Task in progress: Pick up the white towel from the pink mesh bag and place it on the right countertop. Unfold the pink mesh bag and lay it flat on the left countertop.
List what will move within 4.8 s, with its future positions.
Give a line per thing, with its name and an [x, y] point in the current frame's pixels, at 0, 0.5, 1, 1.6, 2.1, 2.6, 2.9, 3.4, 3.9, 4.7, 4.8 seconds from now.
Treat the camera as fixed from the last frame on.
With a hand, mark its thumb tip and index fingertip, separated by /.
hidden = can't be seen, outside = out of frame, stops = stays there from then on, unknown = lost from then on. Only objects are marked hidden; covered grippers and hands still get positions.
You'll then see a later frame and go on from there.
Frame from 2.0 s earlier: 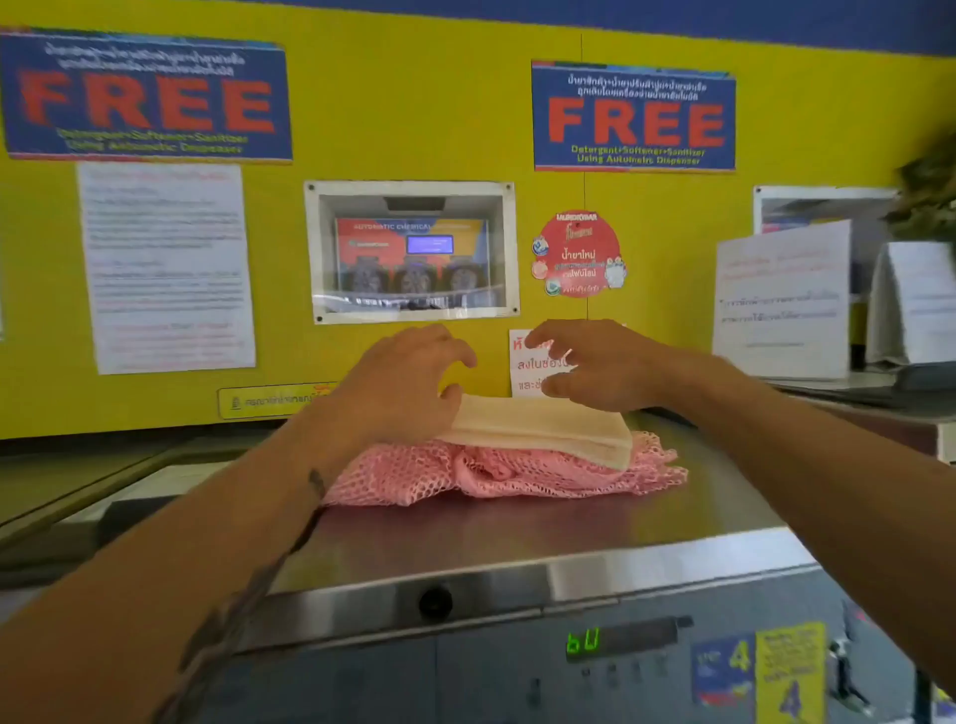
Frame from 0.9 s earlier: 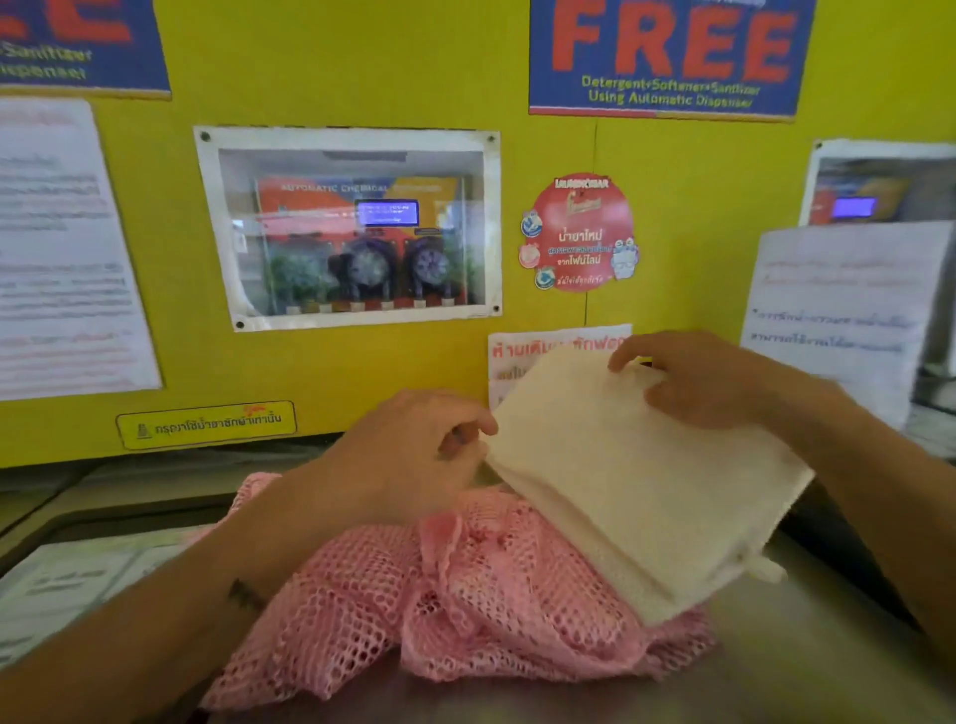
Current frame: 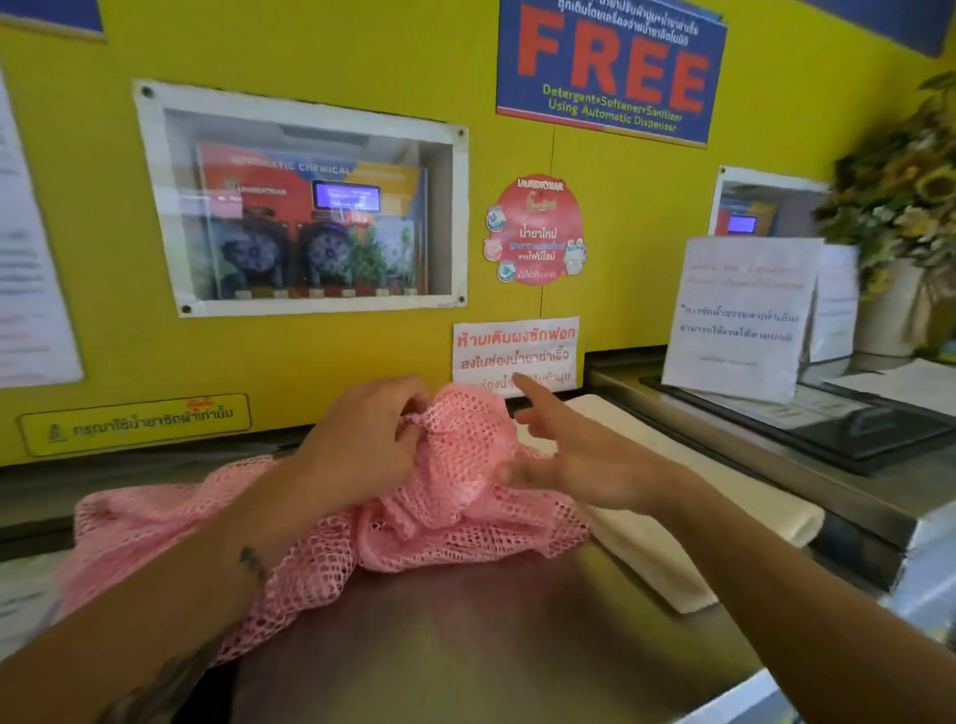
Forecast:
pink mesh bag: [187, 530] [187, 530] [187, 530] [197, 587] [180, 522] [230, 513] [161, 530] [154, 532] [91, 556] [209, 513] [205, 524]
pink mesh bag: [460, 485] [447, 515] [615, 451] [593, 443] stops
left hand: [421, 421]/[430, 415] [423, 468]/[415, 470] [445, 469]/[463, 447] [242, 513]/[253, 468] [103, 518]/[154, 428] [165, 531]/[208, 454] [60, 494]/[117, 455] [186, 488]/[199, 483] [83, 445]/[92, 436] [30, 502]/[55, 490] [40, 502]/[76, 490]
right hand: [485, 474]/[514, 375] [466, 497]/[439, 457] [637, 469]/[624, 430] [322, 494]/[315, 412] [315, 441]/[319, 440] [309, 497]/[299, 457] [339, 432]/[339, 407] [318, 457]/[308, 434] [250, 511]/[254, 438] [461, 411]/[436, 414] [438, 397]/[415, 397]

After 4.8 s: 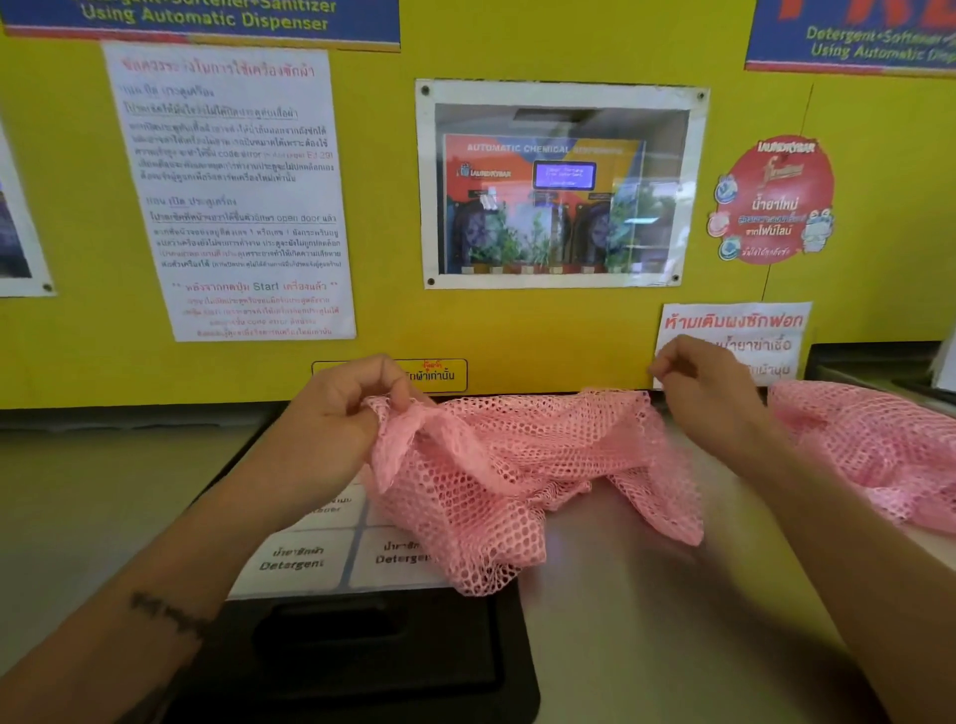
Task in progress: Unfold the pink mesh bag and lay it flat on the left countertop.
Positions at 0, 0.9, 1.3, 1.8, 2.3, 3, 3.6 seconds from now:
pink mesh bag: [515, 463] [558, 488] [533, 495] [558, 482] [542, 526] [513, 535] [473, 528]
left hand: [371, 427]/[411, 420] [414, 486]/[413, 384] [492, 526]/[488, 468] [442, 515]/[429, 524] [487, 512]/[475, 450] [436, 456]/[415, 417] [411, 421]/[431, 362]
right hand: [674, 376]/[649, 374] [686, 422]/[682, 426] [556, 460]/[537, 442] [685, 419]/[684, 381] [554, 480]/[532, 452] [539, 436]/[520, 393] [555, 494]/[543, 479]

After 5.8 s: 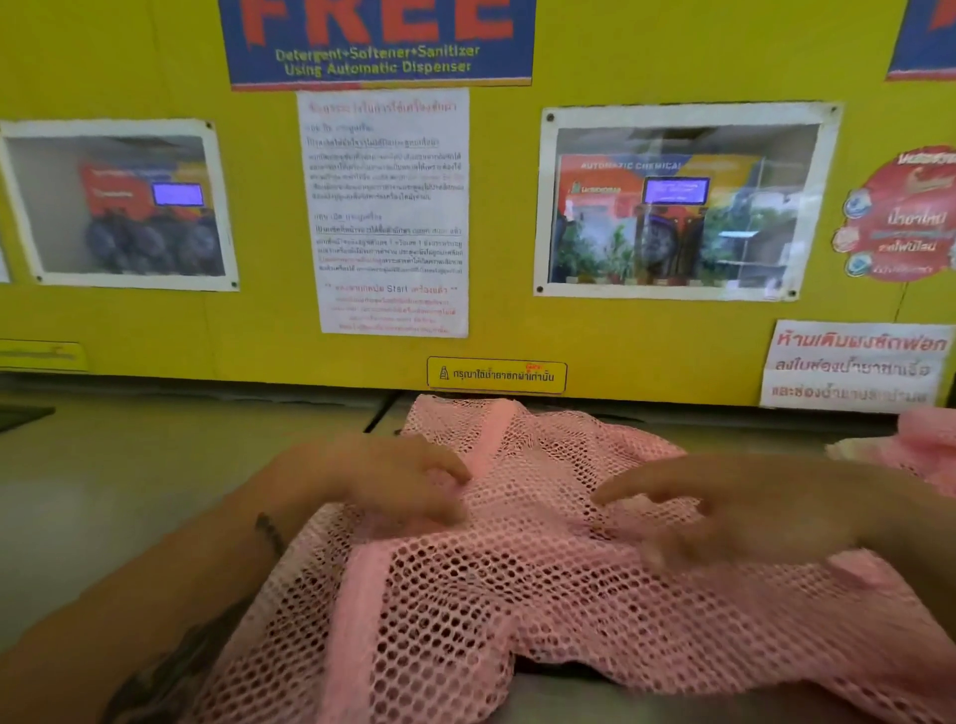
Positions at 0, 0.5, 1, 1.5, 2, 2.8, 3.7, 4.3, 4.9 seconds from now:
pink mesh bag: [538, 567] [565, 584] [591, 561] [641, 558] [617, 573] [547, 492] [610, 575] [600, 580] [613, 584]
left hand: [469, 507]/[472, 483] [493, 475]/[479, 435] [473, 460]/[446, 442] [654, 554]/[619, 472] [642, 528]/[614, 465] [758, 607]/[756, 567] [592, 501]/[590, 457] [563, 527]/[537, 473] [661, 500]/[632, 442]

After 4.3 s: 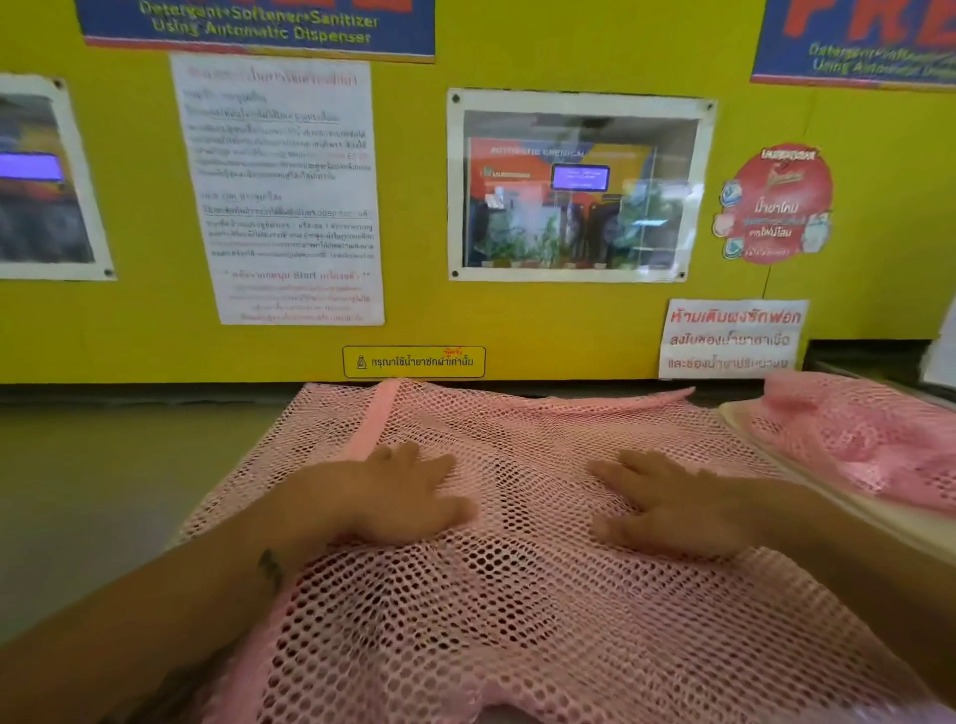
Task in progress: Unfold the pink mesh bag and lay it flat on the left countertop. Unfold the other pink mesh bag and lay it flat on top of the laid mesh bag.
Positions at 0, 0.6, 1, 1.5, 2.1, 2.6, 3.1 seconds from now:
pink mesh bag: [523, 552] [499, 569] stops
pink mesh bag: [859, 436] [859, 436] outside outside [871, 432] [832, 451] [807, 458]
left hand: [476, 506]/[454, 456] [559, 470]/[536, 419] [811, 453]/[805, 412] [812, 448]/[829, 435] [692, 387]/[673, 344] [660, 407]/[644, 424] [629, 390]/[642, 385]
right hand: [591, 524]/[587, 457] [743, 445]/[706, 381] [926, 474]/[868, 400] [861, 399]/[856, 402] [689, 348]/[695, 327] [699, 390]/[687, 373] [691, 418]/[655, 396]

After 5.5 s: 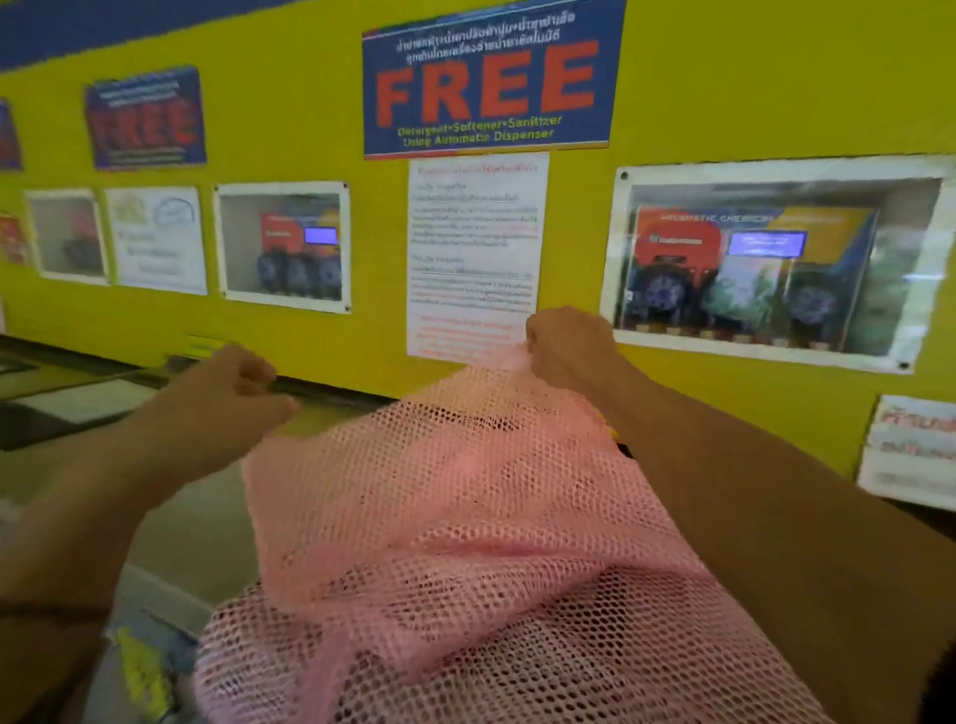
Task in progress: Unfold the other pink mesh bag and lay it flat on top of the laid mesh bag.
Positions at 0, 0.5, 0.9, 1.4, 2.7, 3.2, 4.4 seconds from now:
pink mesh bag: [463, 508] [493, 537] [489, 533] [490, 509] [618, 624] [626, 611] outside
left hand: [299, 398]/[287, 381] [470, 525]/[459, 496] [610, 515]/[611, 500] [603, 557]/[650, 477] [751, 681]/[716, 599] [791, 499]/[774, 572] outside
right hand: [545, 345]/[539, 341] [571, 428]/[552, 414] [799, 535]/[771, 501] [762, 448]/[760, 452] [838, 554]/[839, 553] [921, 495]/[896, 468] outside

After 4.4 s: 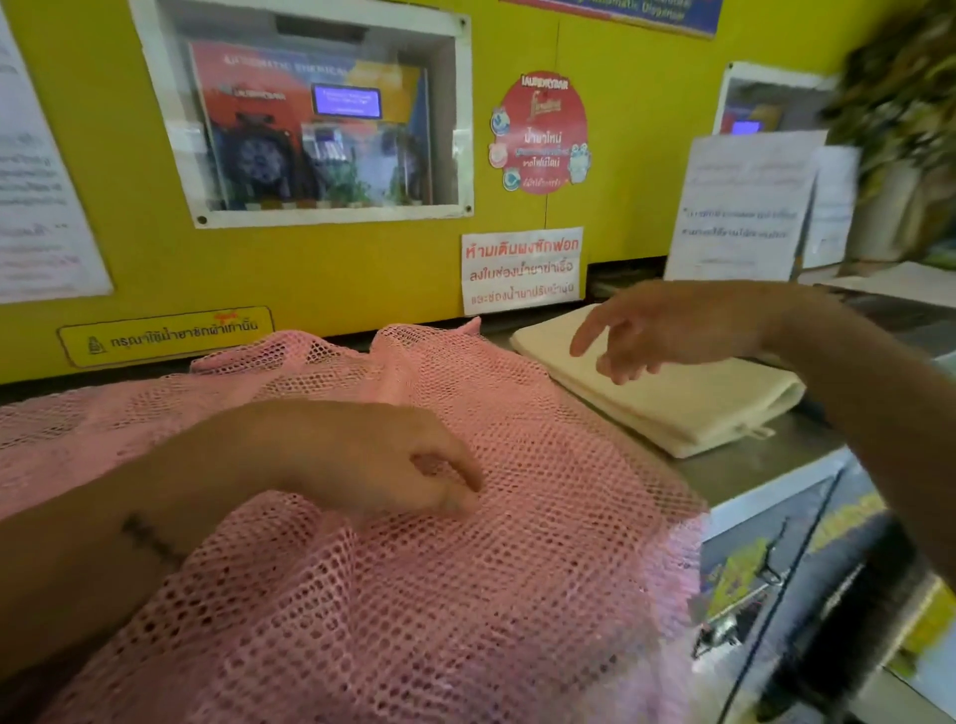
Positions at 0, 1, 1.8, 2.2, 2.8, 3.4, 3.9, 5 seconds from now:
pink mesh bag: [396, 552] [362, 496] [287, 511] [190, 552] [59, 650] [150, 596] [115, 595] [190, 571]
left hand: [486, 497]/[493, 488] [334, 414]/[336, 408] [20, 455]/[21, 426] outside outside outside outside outside
right hand: [595, 368]/[572, 362] [460, 340]/[468, 350] [315, 327]/[320, 333] [232, 336]/[242, 337] [64, 403]/[82, 393] [99, 401]/[115, 382] outside/[6, 414] [110, 370]/[96, 372]

